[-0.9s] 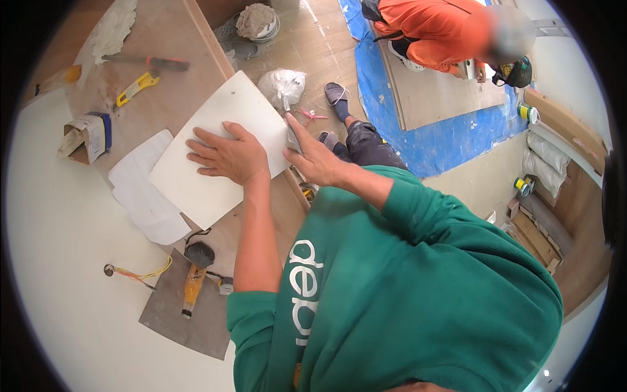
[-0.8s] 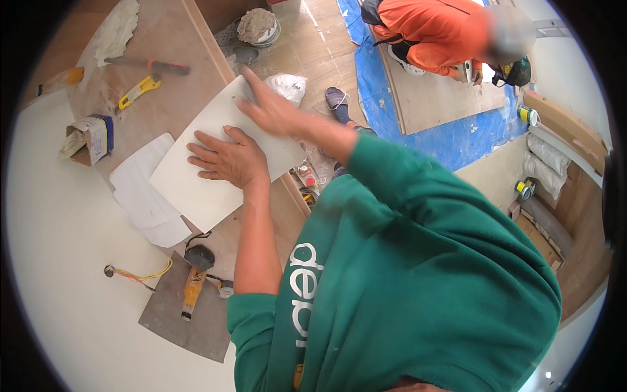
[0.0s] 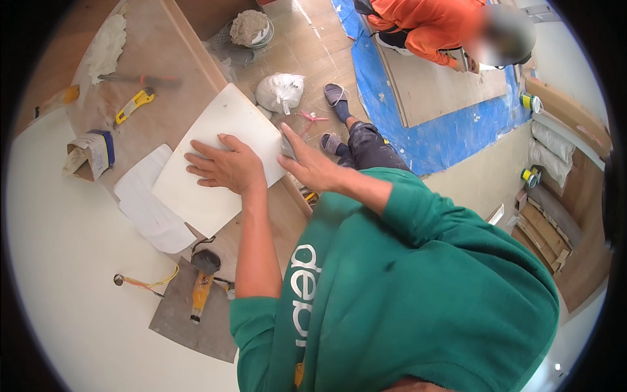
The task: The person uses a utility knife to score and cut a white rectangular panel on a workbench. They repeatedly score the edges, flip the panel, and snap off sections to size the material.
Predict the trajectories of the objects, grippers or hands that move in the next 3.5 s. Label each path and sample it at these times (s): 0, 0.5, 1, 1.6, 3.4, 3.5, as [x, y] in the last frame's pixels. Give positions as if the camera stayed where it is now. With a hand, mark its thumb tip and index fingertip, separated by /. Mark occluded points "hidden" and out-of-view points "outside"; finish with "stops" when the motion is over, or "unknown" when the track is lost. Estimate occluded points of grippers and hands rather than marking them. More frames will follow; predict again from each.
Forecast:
dark gray sanding pad: [287, 147] [285, 142] [275, 140] [225, 70] [144, 47] [144, 47]
right hand: [275, 156]/[280, 121] [275, 151]/[277, 119] [265, 148]/[268, 109] [221, 85]/[231, 56] [232, 94]/[231, 102] [231, 94]/[230, 101]

